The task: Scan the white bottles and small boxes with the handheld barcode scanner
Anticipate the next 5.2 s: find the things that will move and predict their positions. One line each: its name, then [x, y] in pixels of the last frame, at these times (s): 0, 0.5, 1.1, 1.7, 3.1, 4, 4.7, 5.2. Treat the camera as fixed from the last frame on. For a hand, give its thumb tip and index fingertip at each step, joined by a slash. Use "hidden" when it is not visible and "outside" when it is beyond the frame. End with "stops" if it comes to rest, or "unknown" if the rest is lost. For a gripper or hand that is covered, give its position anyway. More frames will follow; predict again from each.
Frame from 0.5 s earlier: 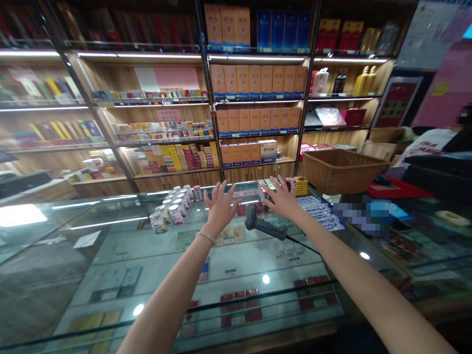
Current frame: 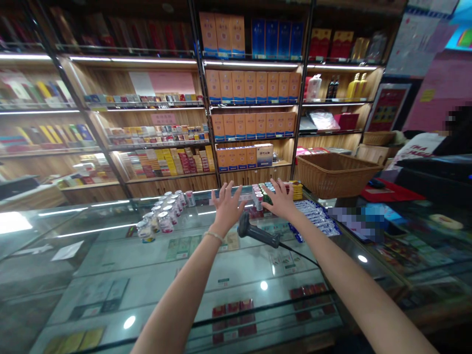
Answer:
small pink and white box: hidden hidden [258, 202] [257, 198] [241, 208] stops
left hand: [245, 200]/[242, 187] [246, 204]/[243, 192] [246, 202]/[243, 192] [245, 200]/[243, 189] [239, 217]/[237, 214] [238, 218]/[238, 220] [237, 216]/[230, 208] [233, 217]/[231, 211]
right hand: [263, 202]/[263, 186] [261, 206]/[260, 191] [262, 202]/[261, 196] [256, 197]/[257, 194] [245, 205]/[245, 203] [251, 211]/[245, 206] [253, 207]/[248, 204] [252, 209]/[248, 207]

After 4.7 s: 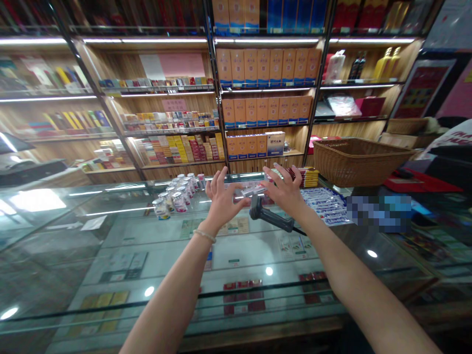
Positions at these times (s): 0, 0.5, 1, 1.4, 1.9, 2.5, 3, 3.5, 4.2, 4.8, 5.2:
black handheld barcode scanner: [270, 216] [270, 216] [270, 216] [270, 216] [260, 208] [267, 189] [252, 204] [251, 204] [253, 201] [259, 198] [256, 203]
small pink and white box: [252, 191] [252, 192] [250, 193] [247, 192] [243, 192] [241, 192] stops
left hand: [249, 197]/[241, 189] [244, 198]/[243, 192] [241, 197]/[240, 193] [236, 198]/[236, 194] [234, 198]/[234, 193] [233, 198]/[233, 194] [231, 197]/[231, 193] stops
right hand: [266, 189]/[261, 186] [264, 190]/[260, 188] [256, 196]/[258, 176] [249, 217]/[261, 183] [258, 221]/[263, 205] [264, 201]/[264, 193] [250, 220]/[251, 207] [253, 222]/[253, 209] [259, 216]/[259, 205] [265, 209]/[268, 202] [263, 215]/[263, 202]

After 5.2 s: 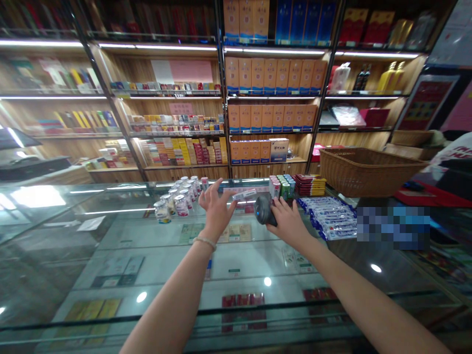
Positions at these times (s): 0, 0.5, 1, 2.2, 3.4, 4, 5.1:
black handheld barcode scanner: [268, 210] [261, 228] stops
small pink and white box: [244, 195] [247, 196] [250, 194] [257, 199] [257, 197] [229, 198] [206, 213]
left hand: [235, 200]/[235, 195] [238, 200]/[237, 196] [241, 200]/[241, 196] [256, 209]/[252, 207] [253, 204]/[252, 203] [224, 204]/[225, 203] [201, 220]/[200, 217]
right hand: [269, 223]/[269, 209] [263, 230]/[266, 212] [261, 198]/[265, 183] [264, 197]/[262, 192] [263, 196]/[262, 192] [233, 194]/[233, 192] [215, 215]/[209, 206]

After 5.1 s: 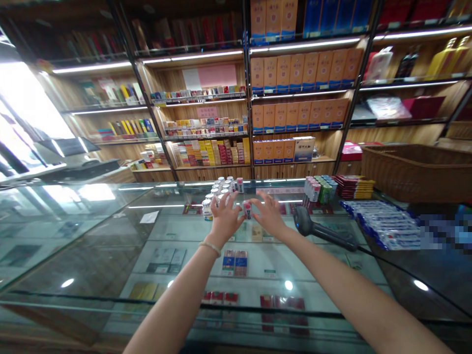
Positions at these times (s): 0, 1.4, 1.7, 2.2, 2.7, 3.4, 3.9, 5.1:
small pink and white box: [247, 209] [240, 193] [239, 191] [239, 190] [238, 189] [238, 188] [238, 187] hidden
left hand: [243, 216]/[241, 213] [235, 200]/[238, 190] [236, 195]/[238, 188] [238, 195]/[238, 187] [237, 190]/[237, 186] [238, 188]/[237, 183] [237, 185]/[237, 181] [253, 173]/[249, 160]
right hand: [255, 212]/[249, 202] [247, 198]/[242, 187] [245, 196]/[241, 185] [244, 197]/[241, 185] [244, 194]/[240, 183] [244, 192]/[240, 182] [242, 193]/[240, 180] [260, 183]/[263, 164]

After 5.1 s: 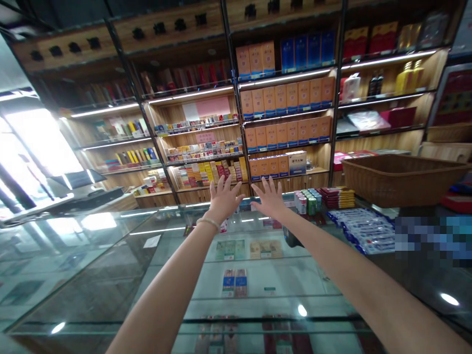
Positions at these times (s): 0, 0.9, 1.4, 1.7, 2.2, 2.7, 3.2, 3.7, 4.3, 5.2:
left hand: [244, 194]/[240, 183] [275, 204]/[271, 194] [282, 213]/[279, 202] [282, 216]/[278, 205] stops
right hand: [251, 202]/[253, 185] [300, 207]/[300, 191] [304, 214]/[304, 200] [305, 215]/[305, 202] [304, 215]/[304, 201] [307, 211]/[307, 197] [305, 205]/[303, 192] [307, 204]/[304, 195] [306, 203]/[305, 199] [304, 207]/[304, 205]

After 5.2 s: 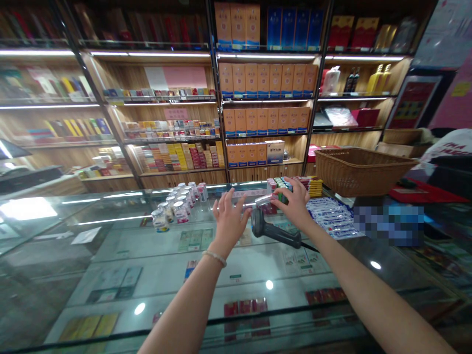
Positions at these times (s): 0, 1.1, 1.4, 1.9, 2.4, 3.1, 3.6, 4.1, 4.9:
black handheld barcode scanner: [273, 231] [273, 231] [273, 231] [273, 231] [273, 231] [265, 225] [274, 207] [259, 225] [257, 226]
small pink and white box: [264, 200] [261, 205] [261, 206] [258, 207] [254, 205] [245, 203] stops
left hand: [247, 210]/[245, 196] [252, 213]/[251, 208] [252, 212]/[252, 208] [252, 212]/[250, 207] [243, 211]/[243, 206] [237, 209]/[236, 204] stops
right hand: [273, 199]/[274, 196] [271, 206]/[269, 198] [272, 204]/[270, 200] [270, 209]/[267, 202] [256, 226]/[269, 190] [265, 237]/[266, 223] [271, 219]/[271, 209] [257, 242]/[259, 226] [257, 243]/[261, 225]

